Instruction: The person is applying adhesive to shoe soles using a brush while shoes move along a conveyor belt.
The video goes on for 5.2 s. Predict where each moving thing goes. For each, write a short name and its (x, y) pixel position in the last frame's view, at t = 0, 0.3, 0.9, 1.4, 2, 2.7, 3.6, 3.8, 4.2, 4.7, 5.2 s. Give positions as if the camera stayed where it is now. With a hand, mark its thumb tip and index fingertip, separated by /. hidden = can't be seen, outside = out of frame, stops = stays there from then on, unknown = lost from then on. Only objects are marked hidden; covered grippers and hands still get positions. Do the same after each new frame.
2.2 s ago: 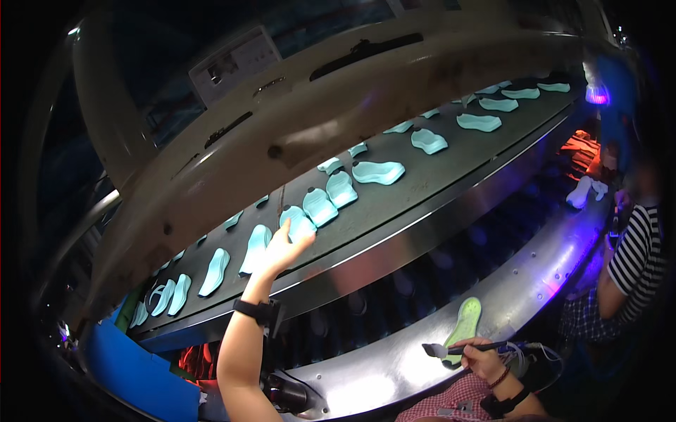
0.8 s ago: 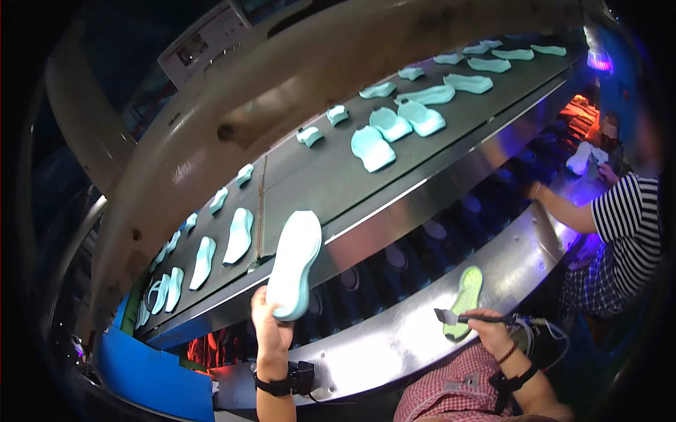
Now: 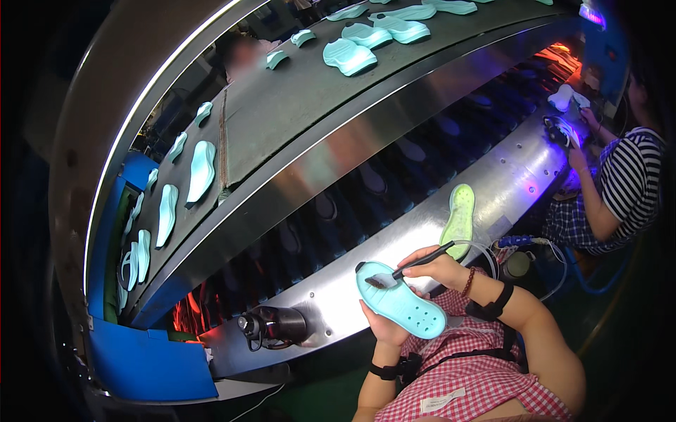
black-handled glue brush: (410, 267) (406, 292) (430, 303) (441, 285) (446, 287) (463, 290) (485, 278) (482, 284) (456, 273) (462, 284) (473, 294)
light blue shoe sole: (400, 301) (403, 295) (403, 299) (378, 295) (364, 300) (411, 266) (422, 288) (418, 289) (419, 289) (409, 290) (393, 287)
left hand: (359, 300)/(396, 278) (371, 296)/(394, 274) (359, 299)/(385, 274) (337, 312)/(365, 274) (317, 330)/(337, 277) (377, 287)/(403, 274) (375, 305)/(398, 298) (369, 312)/(396, 298) (367, 286)/(404, 262) (354, 293)/(395, 265) (333, 308)/(365, 262)
right hand: (406, 273)/(398, 266) (400, 300)/(393, 286) (422, 319)/(410, 312) (433, 304)/(422, 296) (439, 302)/(427, 295) (456, 309)/(442, 305) (479, 291)/(465, 289) (478, 296)/(466, 291) (450, 286)/(443, 279) (454, 294)/(446, 284) (468, 307)/(457, 304)

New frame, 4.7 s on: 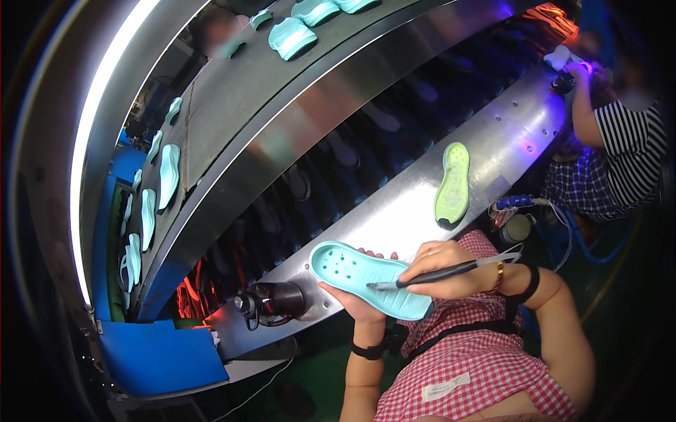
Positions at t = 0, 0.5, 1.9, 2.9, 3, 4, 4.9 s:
black-handled glue brush: (425, 279) (438, 290) (440, 276) (437, 228) (437, 223) (452, 209) (464, 195)
light blue shoe sole: (370, 281) (344, 283) (400, 240) (399, 245) (396, 245) (203, 137) (203, 137)
light blue shoe sole: (292, 38) (292, 38) (292, 38) (292, 38) (292, 38) (292, 38) (292, 135)
left hand: (316, 282)/(358, 252) (289, 302)/(317, 254) (358, 258)/(388, 244) (372, 258)/(396, 248) (371, 258)/(394, 248) (251, 101)/(234, 99) (293, 219)/(291, 190)
right hand: (416, 290)/(406, 278) (433, 304)/(419, 300) (437, 291)/(421, 288) (432, 238)/(421, 235) (432, 230)/(422, 228) (453, 208)/(442, 206) (463, 199)/(456, 191)

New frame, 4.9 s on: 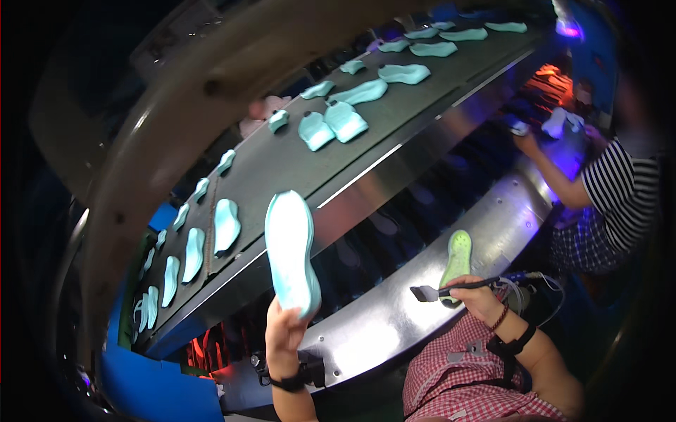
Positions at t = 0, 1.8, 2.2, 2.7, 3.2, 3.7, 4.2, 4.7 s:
black-handled glue brush: (453, 289) (435, 351) (438, 328) (434, 330) (450, 341) (454, 335) (463, 348) (442, 361)
light blue shoe sole: (292, 253) (382, 342) (365, 340) (375, 313) (421, 322) (419, 338) (383, 350) (384, 337)
left hand: (295, 312)/(296, 287) (347, 351)/(379, 323) (327, 355)/(349, 321) (352, 348)/(373, 316) (391, 336)/(412, 330) (386, 352)/(405, 344) (329, 356)/(367, 335) (342, 348)/(368, 320)
right hand: (452, 293)/(446, 286) (428, 359)/(417, 354) (431, 342)/(420, 334) (427, 338)/(418, 335) (449, 355)/(434, 354) (456, 344)/(443, 345) (458, 359)/(445, 354) (440, 364)/(433, 359)

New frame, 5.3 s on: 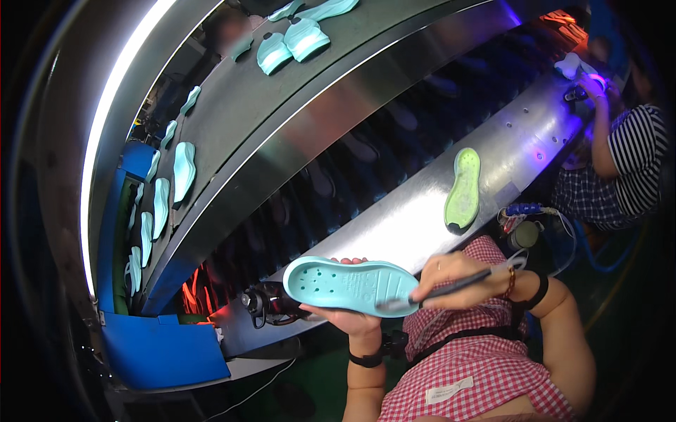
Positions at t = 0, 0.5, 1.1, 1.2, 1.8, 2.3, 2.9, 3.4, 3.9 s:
black-handled glue brush: (437, 291) (432, 283) (433, 274) (434, 284) (453, 280) (465, 254) (441, 256) (437, 236) (459, 236)
light blue shoe sole: (352, 286) (356, 256) (351, 247) (349, 245) (422, 265) (416, 271) (406, 247) (399, 248) (360, 243)
left hand: (299, 306)/(327, 259) (334, 290)/(354, 252) (327, 281)/(350, 246) (329, 280)/(356, 245) (398, 269)/(416, 264) (394, 275)/(410, 271) (382, 263)/(403, 250) (379, 263)/(399, 248) (335, 273)/(359, 246)
right hand: (430, 306)/(418, 299) (423, 293)/(412, 286) (425, 294)/(411, 286) (427, 300)/(415, 293) (454, 288)/(437, 290) (468, 266)/(449, 265) (435, 266)/(425, 262) (433, 243)/(428, 234) (465, 237)/(450, 236)

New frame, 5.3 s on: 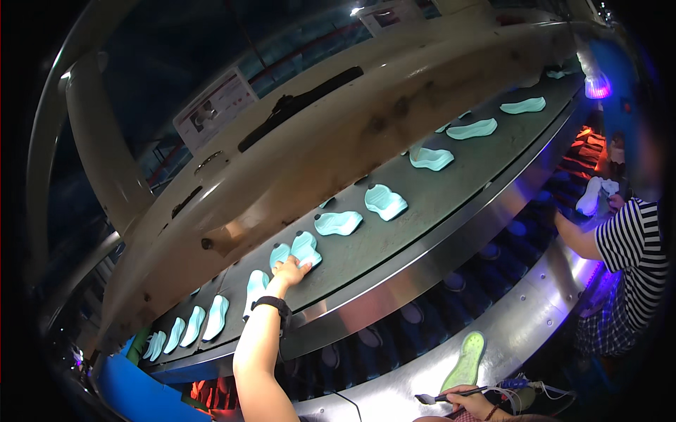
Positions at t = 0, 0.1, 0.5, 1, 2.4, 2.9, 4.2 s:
black-handled glue brush: (452, 397) (455, 394) (459, 390) (469, 387) outside outside outside
light blue shoe sole: (280, 256) (272, 265) (323, 227) (307, 304) outside outside (366, 401)
light blue shoe sole: (305, 249) (304, 249) (357, 226) (369, 229) stops
light blue shoe sole: (338, 223) (338, 223) (372, 201) (383, 201) stops
left hand: (312, 267)/(295, 262) (314, 262)/(298, 257) (353, 248)/(349, 239) (287, 320)/(284, 316) (361, 420)/(391, 404) (359, 419)/(388, 403) outside/(378, 402)
right hand: (450, 398)/(446, 398) (452, 396)/(449, 400) (455, 393)/(451, 394) (461, 395)/(458, 387) outside outside outside

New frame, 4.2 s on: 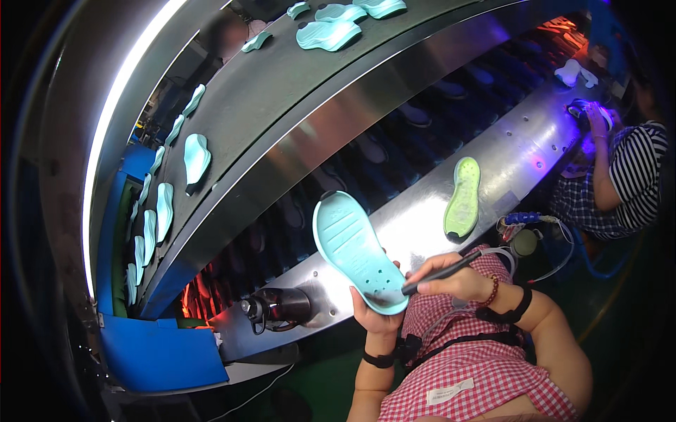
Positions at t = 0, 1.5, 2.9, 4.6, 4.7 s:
black-handled glue brush: (428, 280) (461, 301) (434, 272) (468, 285) (465, 282)
light blue shoe sole: (359, 252) (358, 297) (355, 278) (418, 273) (418, 274)
left hand: (343, 288)/(366, 255) (302, 299)/(328, 274) (298, 288)/(325, 246) (397, 276)/(411, 272) (396, 276)/(411, 271)
right hand: (420, 289)/(411, 283) (459, 314)/(445, 309) (431, 284)/(419, 279) (469, 289)/(447, 295) (469, 285)/(448, 289)

